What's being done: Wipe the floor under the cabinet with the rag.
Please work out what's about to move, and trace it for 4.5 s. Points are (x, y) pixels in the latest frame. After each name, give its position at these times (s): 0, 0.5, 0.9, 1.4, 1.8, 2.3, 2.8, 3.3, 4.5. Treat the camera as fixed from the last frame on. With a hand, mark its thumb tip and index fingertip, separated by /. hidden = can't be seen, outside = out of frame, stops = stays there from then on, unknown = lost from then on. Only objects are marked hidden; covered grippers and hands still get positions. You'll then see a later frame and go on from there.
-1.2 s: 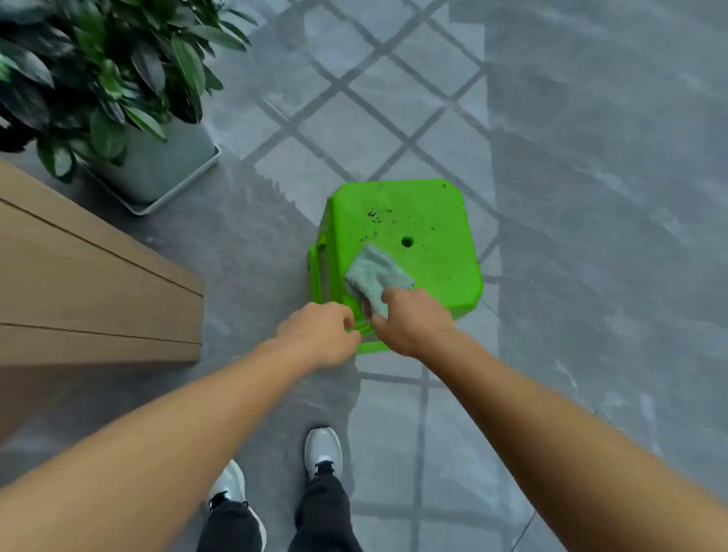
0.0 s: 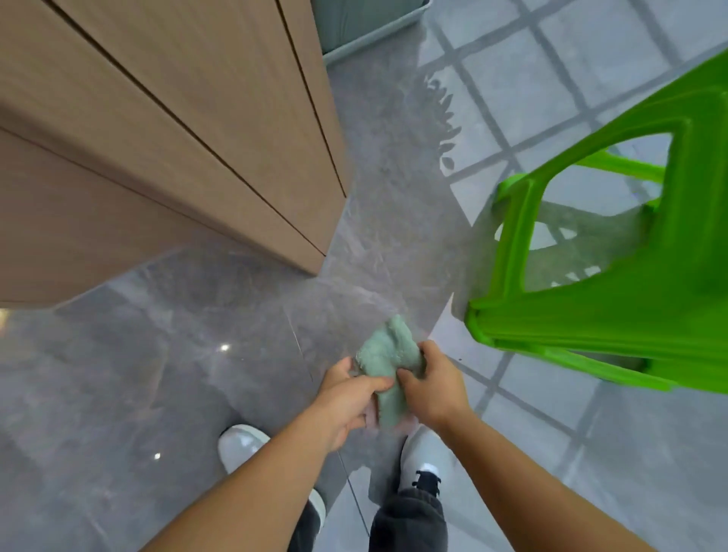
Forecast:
green and pink rag: (389, 366) (355, 282) (347, 273) (376, 199) (373, 207) (341, 282) (340, 290) (229, 279) (293, 300)
left hand: (395, 382)/(385, 366) (362, 292)/(355, 285) (324, 312)/(294, 298) (321, 317)/(289, 301) (322, 318)/(288, 301) (322, 317)/(288, 301) (316, 327)/(284, 309) (296, 341)/(269, 327) (297, 341)/(268, 326)
right hand: (402, 373)/(407, 363) (368, 283)/(371, 259) (337, 283)/(336, 255) (368, 204)/(378, 178) (374, 209)/(365, 185) (334, 295)/(330, 264) (333, 303)/(335, 274) (224, 292)/(216, 263) (287, 315)/(282, 285)

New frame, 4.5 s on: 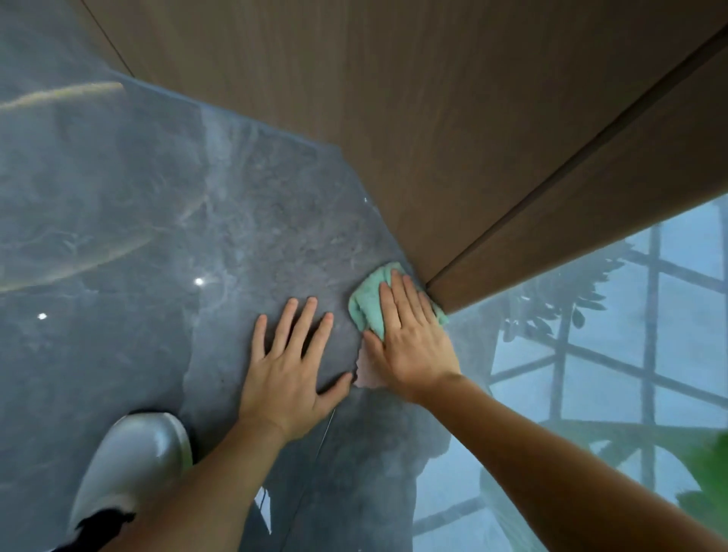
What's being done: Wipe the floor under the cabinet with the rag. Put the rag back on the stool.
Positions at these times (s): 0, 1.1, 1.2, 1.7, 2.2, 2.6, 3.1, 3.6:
green and pink rag: (389, 318) (578, 306) (565, 305) (577, 296) (464, 362) (638, 406) hidden hidden
left hand: (346, 372)/(324, 318) (413, 371)/(362, 330) (426, 369)/(366, 331) (422, 371)/(364, 329) (429, 373)/(393, 348) (613, 386)/(614, 374) unknown
right hand: (368, 329)/(389, 287) (568, 304)/(596, 283) (543, 301)/(572, 283) (567, 297)/(581, 268) (439, 379)/(466, 336) (666, 399)/(654, 381) unknown

